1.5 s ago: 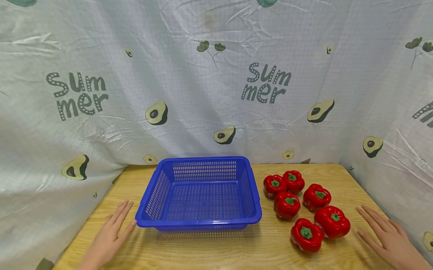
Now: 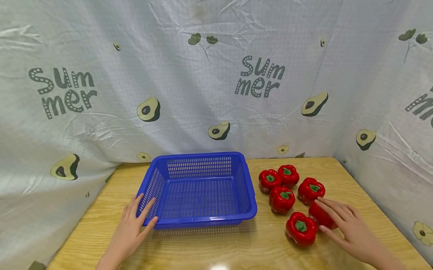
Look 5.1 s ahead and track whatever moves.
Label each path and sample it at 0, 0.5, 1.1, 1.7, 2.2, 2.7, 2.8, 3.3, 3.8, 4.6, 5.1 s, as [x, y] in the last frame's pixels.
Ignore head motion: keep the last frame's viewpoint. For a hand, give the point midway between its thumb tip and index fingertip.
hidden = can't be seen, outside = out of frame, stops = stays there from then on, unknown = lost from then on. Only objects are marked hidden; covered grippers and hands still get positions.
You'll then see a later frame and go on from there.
red bell pepper: [301, 229] [301, 229] [301, 229] [301, 229] [301, 229] [301, 227] [300, 225] [293, 213] [282, 197] [261, 169] [249, 156]
right hand: [313, 216] [297, 227] [291, 236] [288, 234] [289, 234] [288, 233] [287, 231] [281, 217] [272, 200] [250, 174] [238, 160]

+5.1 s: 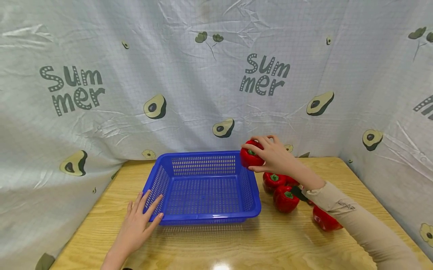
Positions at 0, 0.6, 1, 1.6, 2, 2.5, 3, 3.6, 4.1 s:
red bell pepper: [254, 154] [240, 152] [234, 156] [234, 162] [234, 164] [233, 167] [231, 173] stops
right hand: [242, 158] [230, 156] [225, 160] [226, 165] [225, 167] [225, 171] stops

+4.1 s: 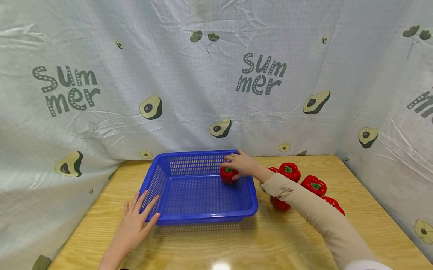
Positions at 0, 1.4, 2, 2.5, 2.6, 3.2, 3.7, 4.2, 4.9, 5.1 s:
right hand: [223, 173] [252, 185] [276, 195] [278, 196] [278, 197] [275, 198] [275, 198] [277, 199] [279, 199] [277, 196]

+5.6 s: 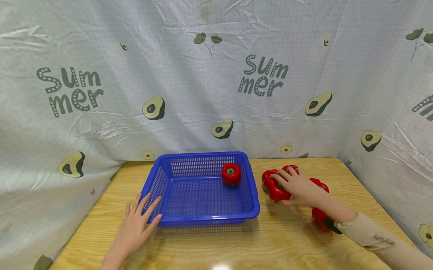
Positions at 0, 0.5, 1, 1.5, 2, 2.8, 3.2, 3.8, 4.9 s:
red bell pepper: [279, 188] [272, 179] [262, 173] [248, 169] [237, 177] [236, 182] [236, 183] [234, 186] [233, 189]
right hand: [272, 188] [264, 180] [253, 173] [238, 170] [230, 177] [226, 183] [226, 184] [225, 186] [223, 189]

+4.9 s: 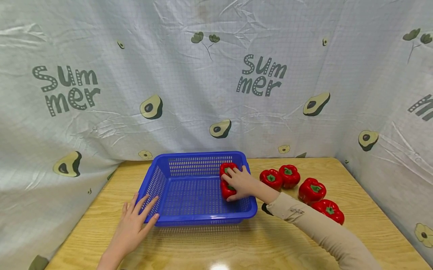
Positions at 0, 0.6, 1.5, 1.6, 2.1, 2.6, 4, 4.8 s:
right hand: [221, 189] [223, 189] [236, 191] [239, 191] [251, 196] [265, 200] [310, 214] [312, 215]

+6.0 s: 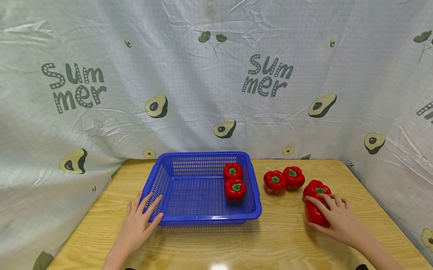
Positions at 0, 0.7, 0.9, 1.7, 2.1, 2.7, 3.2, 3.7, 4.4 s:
red bell pepper: [320, 213] [298, 198] [293, 194] [266, 172] [250, 161] [227, 161] [217, 162] [212, 161] [215, 166]
right hand: [305, 211] [284, 198] [280, 194] [253, 173] [236, 163] [217, 164] [207, 164] [201, 161] [203, 164]

